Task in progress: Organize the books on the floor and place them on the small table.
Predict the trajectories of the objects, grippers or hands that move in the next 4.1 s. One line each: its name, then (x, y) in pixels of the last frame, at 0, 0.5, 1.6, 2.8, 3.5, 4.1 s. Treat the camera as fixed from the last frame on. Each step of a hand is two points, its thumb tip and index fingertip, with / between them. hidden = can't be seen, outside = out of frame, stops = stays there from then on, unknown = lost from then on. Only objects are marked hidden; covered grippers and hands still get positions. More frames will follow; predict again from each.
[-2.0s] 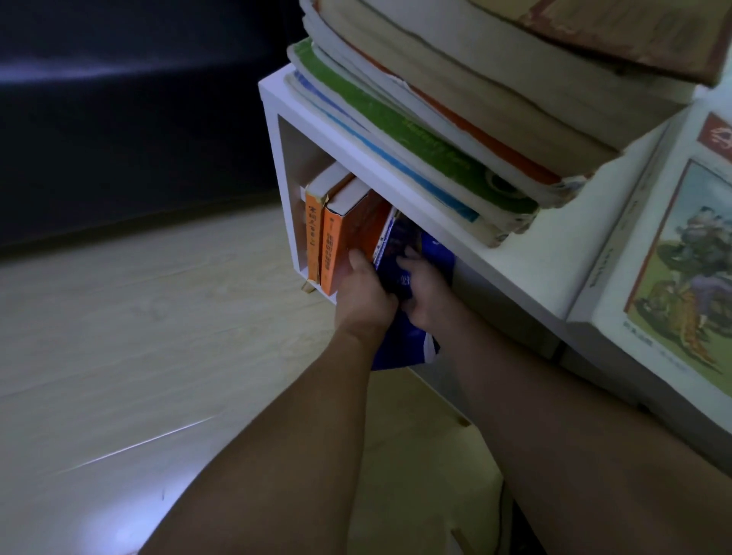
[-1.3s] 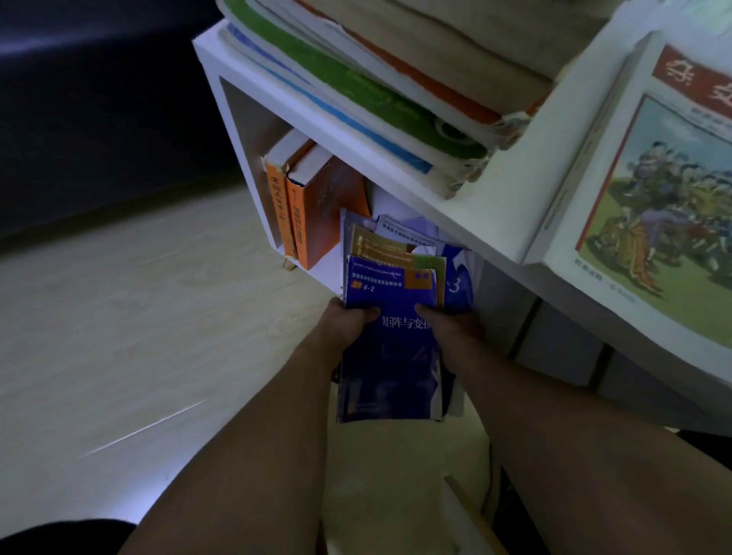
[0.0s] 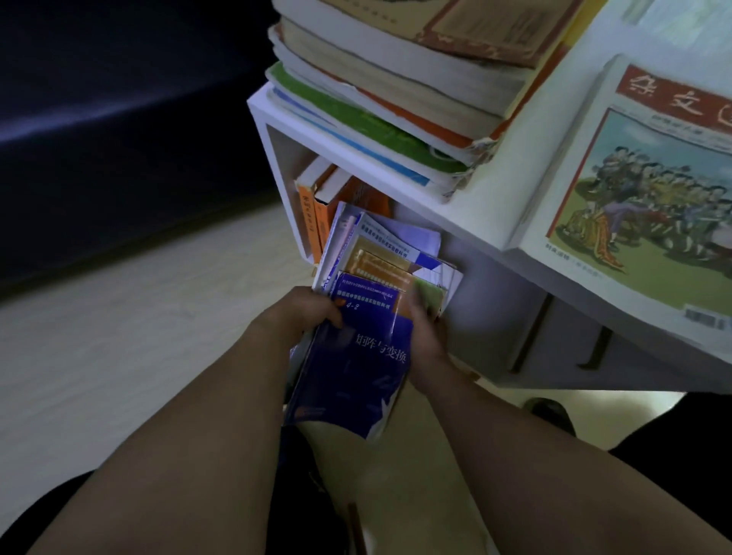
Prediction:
bunch of textbooks with blue cover: (368, 320) (329, 329) hidden hidden (337, 361) (356, 223)
left hand: (341, 327)/(341, 315) (285, 353)/(304, 331) unknown
right hand: (404, 289)/(399, 302) (364, 348)/(363, 330) unknown

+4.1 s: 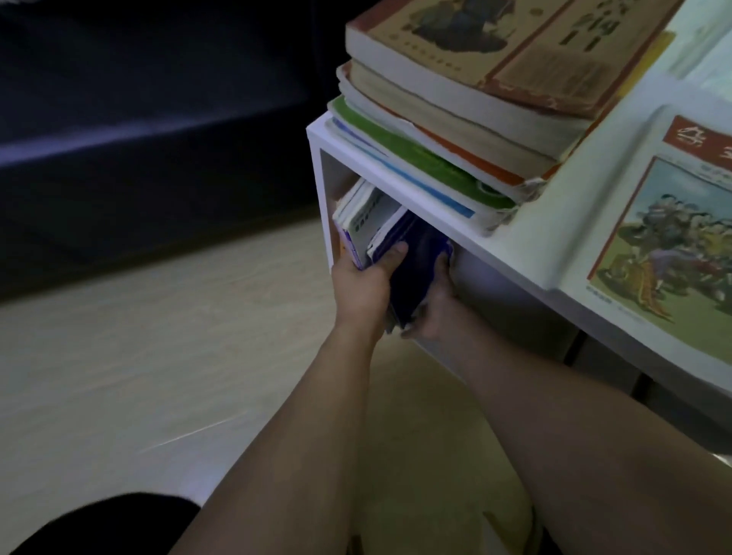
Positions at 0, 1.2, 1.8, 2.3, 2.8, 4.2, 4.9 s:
magazine with red title banner: (669, 240) (669, 240) (669, 240) (669, 240) (634, 239) (413, 346) (422, 260)
left hand: (402, 253)/(385, 237) (385, 283)/(375, 274) (377, 294)/(368, 290) (462, 263)/(480, 240) (639, 261)/(602, 231) (390, 356)/(372, 347) (405, 265)/(398, 273)
right hand: (439, 245)/(406, 274) (419, 226)/(395, 241) (417, 242)/(416, 258) (552, 319)/(516, 329) (712, 253)/outside (495, 289)/(466, 300) (436, 257)/(404, 270)

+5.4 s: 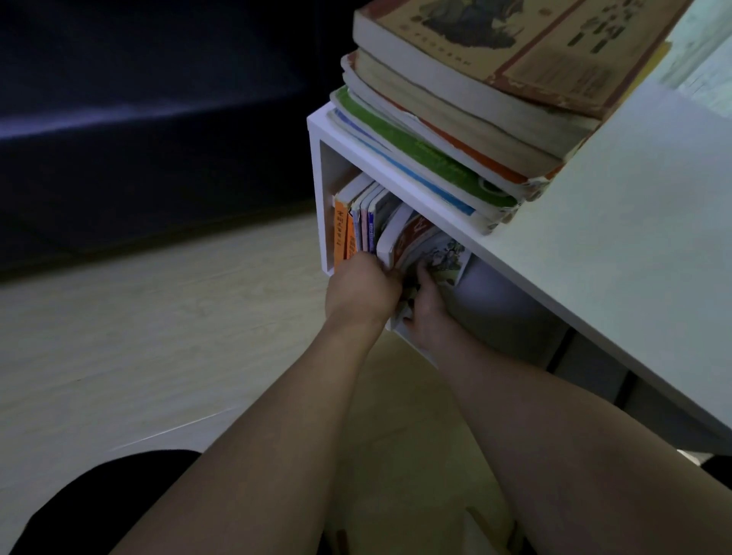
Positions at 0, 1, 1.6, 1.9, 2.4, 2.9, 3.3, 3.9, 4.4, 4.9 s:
magazine with red title banner: (414, 254) (410, 274) (400, 245) stops
thick brown book with red spine: (526, 29) (526, 29) (542, 24) (541, 52) (404, 229) (433, 350) (429, 272) (413, 265) (414, 266) (459, 297)
left hand: (390, 267)/(384, 275) (331, 205)/(334, 200) (499, 30)/outside (593, 61)/(458, 46) (351, 264)/(375, 206) (383, 365)/(383, 362) (415, 296)/(412, 303) (398, 294)/(393, 295) (398, 305)/(384, 297) (373, 239)/(369, 229)
right hand: (421, 259)/(403, 269) (444, 280)/(427, 300) (642, 37)/(601, 80) (661, 91)/(629, 86) (544, 281)/(513, 233) (473, 345)/(451, 340) (438, 287)/(415, 298) (427, 262)/(402, 285) (427, 269)/(404, 282) (446, 301)/(426, 310)

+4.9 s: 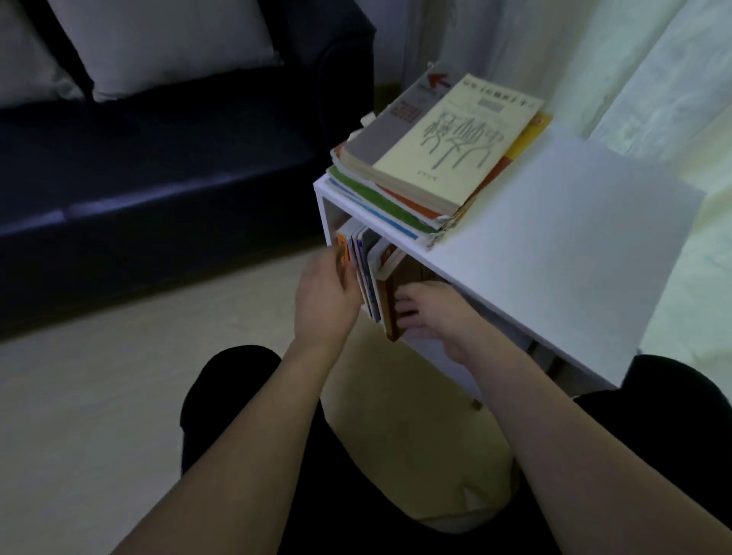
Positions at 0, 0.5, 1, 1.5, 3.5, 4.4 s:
thick cream and grey book: (446, 137) (447, 140) (445, 152) (444, 173) (413, 286) (405, 292)
left hand: (352, 257)/(351, 252) (421, 157)/(373, 124) (430, 162)/(353, 150) (378, 178)/(346, 178) (395, 301)/(389, 290) (348, 253)/(345, 247)
right hand: (401, 294)/(391, 302) (477, 172)/(481, 184) (502, 185)/(492, 182) (484, 180)/(472, 185) (418, 295)/(405, 301) (399, 298)/(391, 303)

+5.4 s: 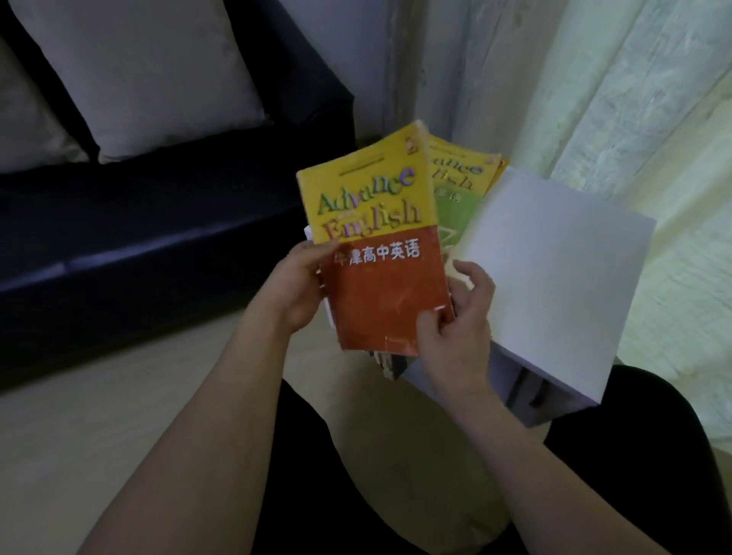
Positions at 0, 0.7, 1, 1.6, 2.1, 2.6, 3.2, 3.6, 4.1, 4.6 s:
orange and yellow English textbook 6: (377, 246) (411, 367) (412, 330) (414, 334) (423, 334) (405, 337) (406, 327) (409, 328) (411, 326) (413, 324)
left hand: (347, 247)/(347, 245) (375, 355)/(372, 368) (383, 330)/(382, 332) (385, 324)/(382, 328) (390, 314)/(394, 303) (377, 336)/(372, 332) (387, 329)/(385, 322) (387, 327)/(385, 328) (390, 325)/(387, 331) (392, 317)/(387, 312)
right hand: (430, 312)/(451, 268) (429, 358)/(442, 367) (411, 346)/(407, 347) (407, 339)/(399, 344) (401, 353)/(392, 361) (407, 320)/(412, 344) (410, 304)/(395, 316) (412, 318)/(402, 328) (418, 321)/(415, 330) (413, 320)/(409, 326)

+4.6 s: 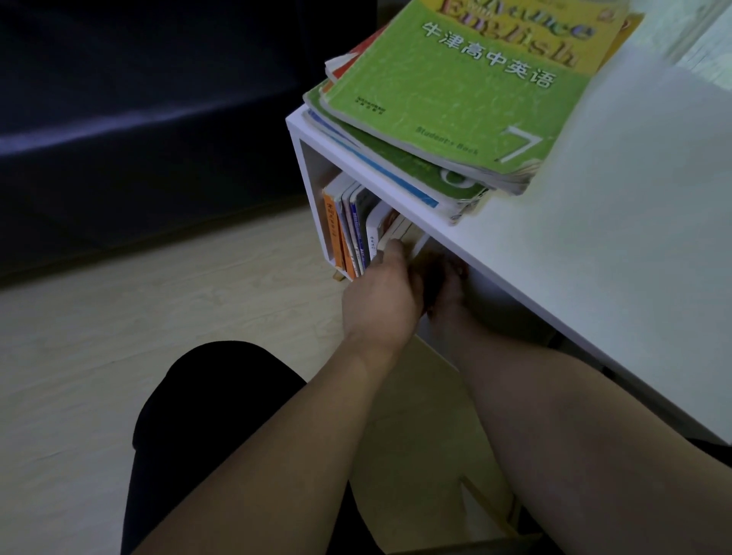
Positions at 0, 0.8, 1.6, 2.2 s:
left hand: (412, 265)/(405, 257) (410, 276)/(401, 275) (410, 275)/(401, 280) (413, 280)/(398, 287)
right hand: (434, 265)/(426, 271) (450, 258)/(426, 261) unknown

